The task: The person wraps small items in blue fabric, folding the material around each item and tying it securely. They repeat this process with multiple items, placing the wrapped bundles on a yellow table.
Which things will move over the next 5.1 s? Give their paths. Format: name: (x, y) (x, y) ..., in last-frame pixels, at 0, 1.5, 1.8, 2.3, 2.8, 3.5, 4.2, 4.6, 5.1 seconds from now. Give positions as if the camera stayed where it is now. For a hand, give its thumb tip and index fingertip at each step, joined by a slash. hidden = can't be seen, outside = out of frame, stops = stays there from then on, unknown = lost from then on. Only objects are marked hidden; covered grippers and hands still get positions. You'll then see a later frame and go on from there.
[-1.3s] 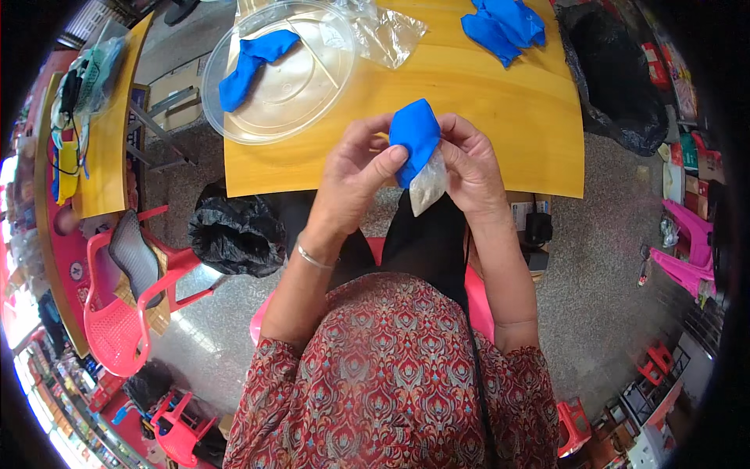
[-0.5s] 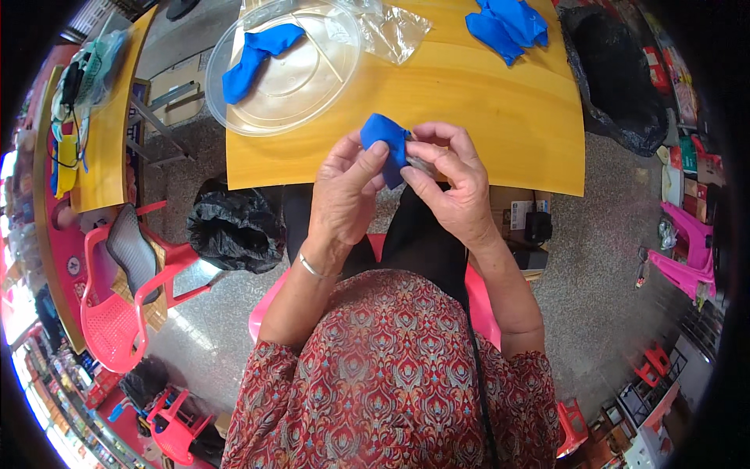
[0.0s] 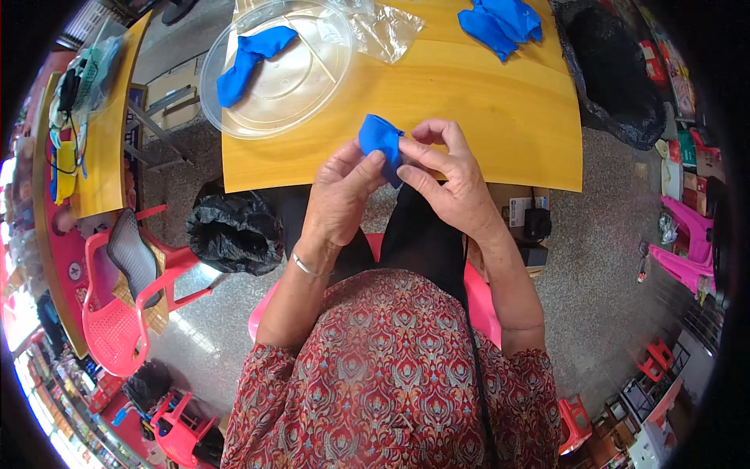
blue fabric pouch: (381, 141) (401, 135) (389, 130) (381, 142) (372, 147) (376, 149) (350, 144) (345, 148) (358, 146)
small clear plastic packet of filling: hidden (412, 156) (407, 143) (397, 141) (390, 147) (396, 150) (382, 143) (382, 133) (397, 154)
left hand: (383, 154)/(390, 139) (395, 164)/(388, 144) (386, 159)/(379, 146) (376, 153)/(372, 141) (361, 151)/(355, 139) (366, 151)/(361, 143) (354, 151)/(324, 112) (329, 148)/(353, 127) (353, 149)/(360, 124)
right hand: (408, 167)/(400, 142) (413, 131)/(419, 117) (417, 135)/(408, 113) (401, 153)/(395, 122) (398, 159)/(388, 139) (402, 164)/(393, 144) (378, 156)/(370, 138) (374, 149)/(373, 118) (397, 165)/(387, 144)

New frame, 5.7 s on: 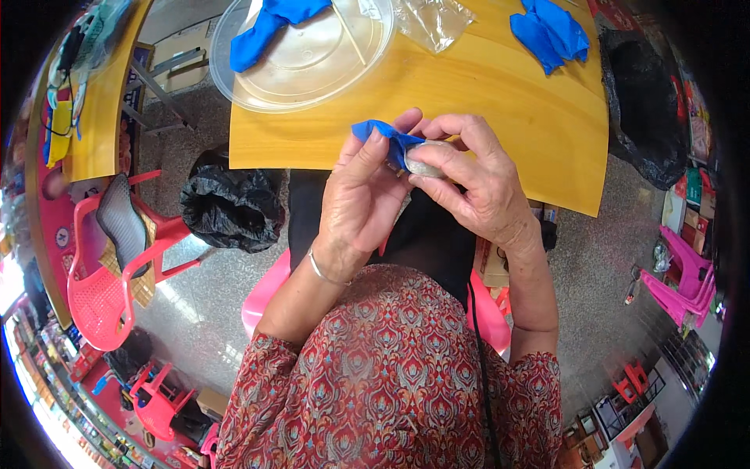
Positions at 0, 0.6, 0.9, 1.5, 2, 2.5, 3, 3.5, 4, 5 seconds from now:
blue fabric pouch: (387, 140) (399, 138) (405, 139) (407, 145) (399, 153) (401, 153) (386, 152) (389, 162) (389, 166) (375, 162)
small clear plastic packet of filling: (428, 159) (432, 147) (438, 152) (440, 159) (423, 173) (413, 188) (396, 184) (392, 195) (394, 201) (380, 192)
left hand: (374, 135)/(387, 118) (409, 160)/(412, 135) (419, 171)/(424, 146) (412, 166)/(420, 139) (422, 185)/(423, 147) (403, 177)/(407, 151) (391, 179)/(398, 150) (388, 188)/(399, 151) (404, 191)/(404, 154) (385, 178)/(373, 154)
right hand: (420, 178)/(422, 153) (433, 164)/(427, 135) (436, 155)/(434, 132) (426, 168)/(435, 150) (434, 191)/(427, 162) (422, 186)/(429, 153) (423, 183)/(420, 166) (417, 203)/(421, 183) (418, 202)/(423, 187) (412, 190)/(415, 187)

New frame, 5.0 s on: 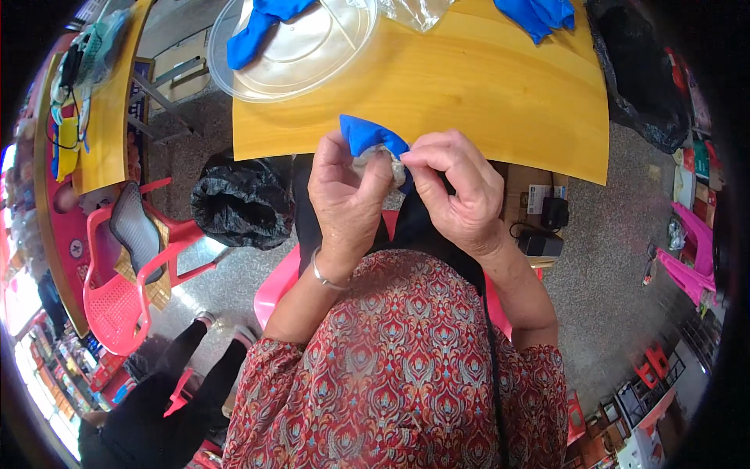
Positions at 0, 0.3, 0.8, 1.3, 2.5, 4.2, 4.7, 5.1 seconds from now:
blue fabric pouch: (371, 136) (378, 130) (371, 123) (368, 117) (372, 124) (371, 154) (366, 131) (377, 146)
small clear plastic packet of filling: (380, 166) (383, 159) (375, 148) (361, 138) (395, 142) (393, 153) (397, 141) (405, 156)
left hand: (383, 152)/(369, 130) (387, 146)/(374, 129) (379, 134)/(367, 120) (365, 121)/(356, 113) (366, 145)/(354, 105) (338, 130)/(380, 103) (356, 139)/(382, 98) (380, 150)/(394, 116)
right hand: (410, 160)/(411, 155) (414, 155)/(416, 148) (409, 154)/(414, 140) (393, 157)/(399, 148) (413, 132)/(417, 119) (395, 161)/(384, 150) (409, 150)/(380, 127) (413, 165)/(395, 144)

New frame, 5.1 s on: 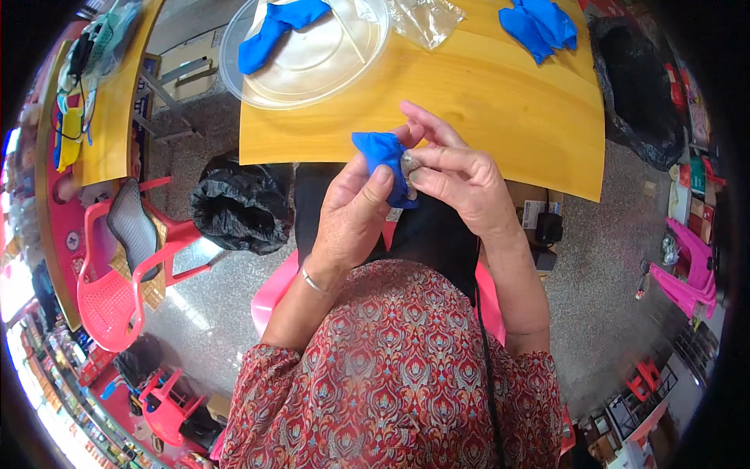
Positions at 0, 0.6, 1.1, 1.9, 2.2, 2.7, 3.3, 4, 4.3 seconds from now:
blue fabric pouch: (383, 158) (409, 153) (393, 145) (398, 120) (396, 118) (395, 116) (380, 111) (369, 121) (359, 129)
small clear plastic packet of filling: (409, 169) (421, 179) (415, 169) (415, 147) (408, 148) (408, 133) (392, 130) (399, 114) (397, 134)
left hand: (387, 163)/(400, 130) (402, 165)/(398, 135) (375, 144)/(389, 146) (397, 146)/(388, 135) (393, 140)/(387, 134) (392, 145)/(386, 138) (376, 151)/(370, 138) (363, 139)/(354, 102) (340, 143)/(363, 116)
right hand: (416, 178)/(400, 157) (418, 171)/(411, 141) (404, 171)/(407, 141) (407, 165)/(410, 130) (409, 163)/(409, 136) (405, 158)/(402, 138) (398, 152)/(395, 115) (382, 131)/(391, 94) (380, 162)/(397, 121)

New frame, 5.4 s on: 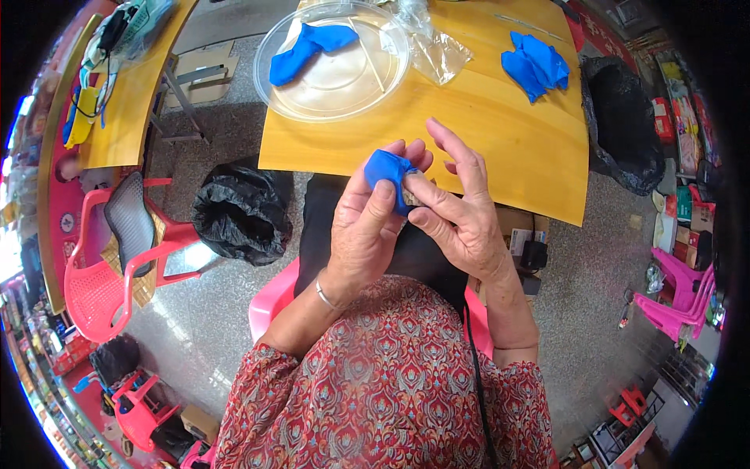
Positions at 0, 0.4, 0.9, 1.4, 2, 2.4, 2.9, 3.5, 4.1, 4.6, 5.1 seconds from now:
blue fabric pouch: (388, 174) (402, 179) (410, 192) (418, 164) (415, 179) (412, 176) (401, 181) (407, 187) (404, 194) (408, 195) (408, 184)
small clear plastic packet of filling: (412, 189) (425, 188) (436, 195) (432, 182) (438, 183) (435, 174) (425, 192) (423, 199) (415, 209) (412, 215) (405, 203)
left hand: (385, 180)/(399, 143) (395, 193)/(411, 160) (409, 206)/(413, 160) (405, 193)/(398, 190) (418, 208)/(419, 205) (406, 184)/(408, 160) (388, 185)/(394, 164) (397, 185)/(408, 165) (392, 187)/(414, 165) (412, 209)/(427, 192) (406, 191)/(406, 176)
right hand: (411, 212)/(407, 178) (430, 205)/(420, 178) (428, 204)/(428, 159) (425, 187)/(431, 160) (421, 187)/(430, 167) (420, 180)/(438, 163) (422, 202)/(432, 179) (425, 204)/(426, 181) (425, 222)/(411, 199) (425, 200)/(430, 186) (423, 196)/(425, 195)

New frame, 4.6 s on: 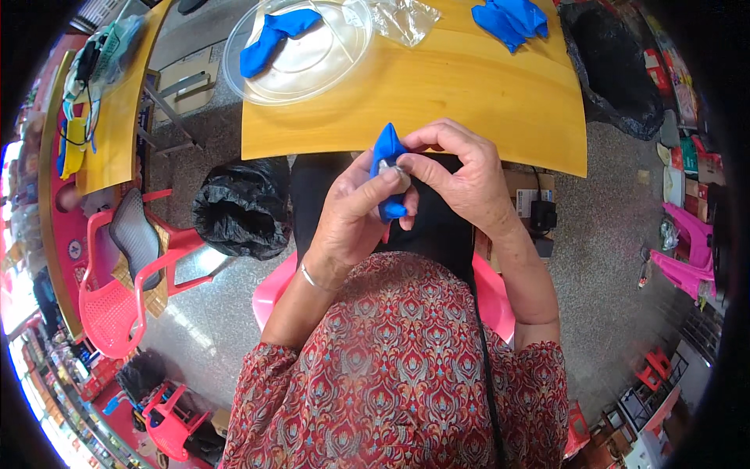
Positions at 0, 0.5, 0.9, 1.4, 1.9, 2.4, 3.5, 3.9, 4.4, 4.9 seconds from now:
blue fabric pouch: (388, 158) (388, 148) (389, 157) (386, 157) (391, 161) (386, 151) (357, 162) (374, 156) (366, 159) (369, 161)
small clear plastic packet of filling: (395, 178) (388, 168) (384, 166) (383, 170) (387, 173) (384, 164) (372, 169) (399, 158) (384, 162) (387, 165)
left hand: (391, 170)/(409, 154) (385, 155)/(386, 141) (373, 148)/(393, 151) (372, 155)/(389, 153) (397, 179)/(396, 152) (400, 166)/(374, 134) (323, 150)/(329, 137) (352, 157)/(346, 134) (329, 161)/(334, 151) (331, 161)/(338, 144)
right hand: (406, 160)/(410, 146) (405, 158)/(407, 157) (406, 160)/(409, 148) (412, 177)/(411, 166) (423, 179)/(424, 172) (413, 166)/(415, 159) (363, 201)/(371, 160) (387, 181)/(386, 145) (387, 182)/(386, 156) (396, 179)/(392, 158)

